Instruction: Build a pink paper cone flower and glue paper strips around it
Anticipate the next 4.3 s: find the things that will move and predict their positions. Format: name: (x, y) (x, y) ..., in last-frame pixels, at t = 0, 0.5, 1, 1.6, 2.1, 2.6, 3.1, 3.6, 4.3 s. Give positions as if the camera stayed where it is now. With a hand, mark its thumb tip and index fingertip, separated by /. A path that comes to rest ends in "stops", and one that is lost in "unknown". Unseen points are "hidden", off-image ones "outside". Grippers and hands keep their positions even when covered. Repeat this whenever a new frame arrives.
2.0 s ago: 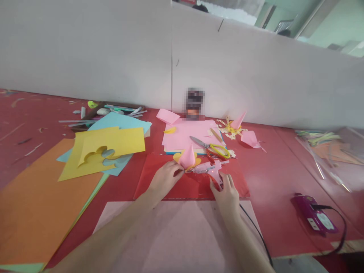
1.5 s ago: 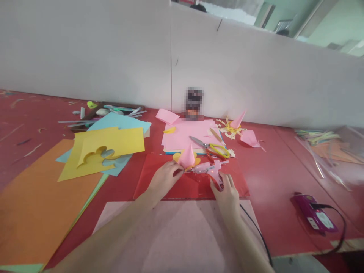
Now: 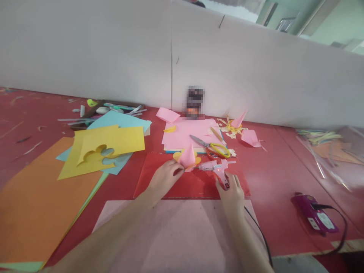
pink hot glue gun: (220, 168) (221, 168) (223, 166) (235, 167) stops
left hand: (182, 170)/(184, 173) (183, 170)/(184, 173) (183, 171)/(184, 173) (189, 176)/(191, 171) (196, 175)/(193, 166) (188, 172)/(190, 167) (179, 169)/(181, 171) (181, 171)/(184, 172) (193, 136)/(193, 138)
right hand: (218, 178)/(223, 173) (220, 177)/(224, 173) (221, 176)/(226, 172) (230, 175)/(239, 172) stops

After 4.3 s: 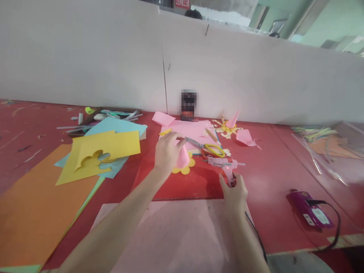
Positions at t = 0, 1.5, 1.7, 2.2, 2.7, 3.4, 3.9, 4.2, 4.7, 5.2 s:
pink hot glue gun: (227, 166) (228, 166) (228, 167) (228, 167) (225, 167) (225, 167) (225, 167) (225, 166) (215, 169) (210, 170)
left hand: (186, 139)/(185, 140) (189, 147)/(188, 140) (181, 155)/(179, 149) (181, 178)/(182, 177) (186, 175)/(185, 176) (181, 171)/(180, 173) (182, 177)/(178, 174) (178, 173)/(178, 175) stops
right hand: (222, 176)/(231, 171) (222, 175)/(231, 171) (222, 176)/(231, 172) (221, 176)/(230, 172) (220, 176)/(229, 173) (220, 176)/(229, 173) (220, 176)/(228, 173) (220, 176)/(228, 173) (212, 179)/(219, 174) (210, 180)/(215, 174)

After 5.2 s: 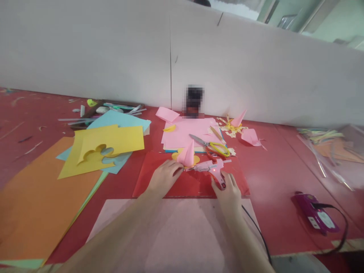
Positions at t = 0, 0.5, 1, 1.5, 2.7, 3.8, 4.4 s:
pink hot glue gun: (215, 168) (215, 168) (215, 169) (221, 168) (230, 166) (252, 172) (251, 171)
left hand: (181, 169)/(182, 170) (181, 169)/(182, 170) (181, 170)/(182, 170) (181, 169)/(182, 170) (185, 171)/(187, 171) (181, 169)/(182, 169) (184, 169)/(180, 153)
right hand: (214, 178)/(219, 172) (215, 178)/(219, 173) (215, 179)/(219, 173) (219, 177)/(224, 173) (226, 175)/(234, 171) (232, 171)/(232, 168) (195, 168)/(194, 169)

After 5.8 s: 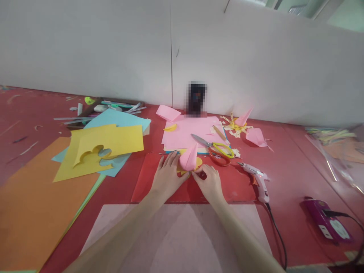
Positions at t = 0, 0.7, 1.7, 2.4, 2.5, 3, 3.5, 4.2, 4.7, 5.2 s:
right hand: (194, 172)/(196, 176) (196, 171)/(199, 176) (199, 169)/(201, 174) (202, 169)/(203, 180) (202, 170)/(203, 180) (199, 172)/(199, 181) (198, 173)/(197, 181) (199, 172)/(198, 181) (200, 169)/(196, 176) (201, 169)/(198, 176)

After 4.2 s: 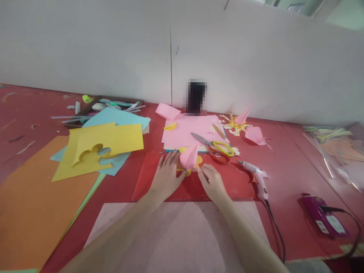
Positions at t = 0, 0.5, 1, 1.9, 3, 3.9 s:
right hand: (199, 170)/(198, 179) (200, 168)/(196, 174) (201, 167)/(198, 174) (201, 167)/(199, 174) (201, 167)/(199, 174) (257, 184)/(259, 187)

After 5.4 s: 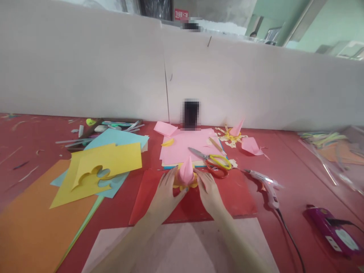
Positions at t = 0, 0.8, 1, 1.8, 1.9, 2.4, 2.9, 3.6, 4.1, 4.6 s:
pink paper cone on yellow flower base: (187, 173) (188, 185) (190, 187) (187, 194) (187, 195) (192, 198) (192, 199) (192, 200) (193, 204) (190, 211)
left hand: (185, 186)/(179, 167) (186, 193)/(183, 172) (187, 196)/(186, 174) (177, 179)/(172, 190) (178, 180)/(171, 192) (181, 183)/(174, 194) (181, 184)/(174, 194) (180, 186)/(174, 196) (183, 188)/(179, 197) (184, 189)/(178, 198)
right hand: (200, 179)/(193, 171) (204, 174)/(200, 176) (201, 177)/(201, 184) (198, 180)/(197, 185) (197, 180)/(197, 187) (197, 180)/(201, 189) (199, 179)/(199, 188) (198, 180)/(198, 188) (195, 183)/(199, 191) (192, 188)/(195, 195)

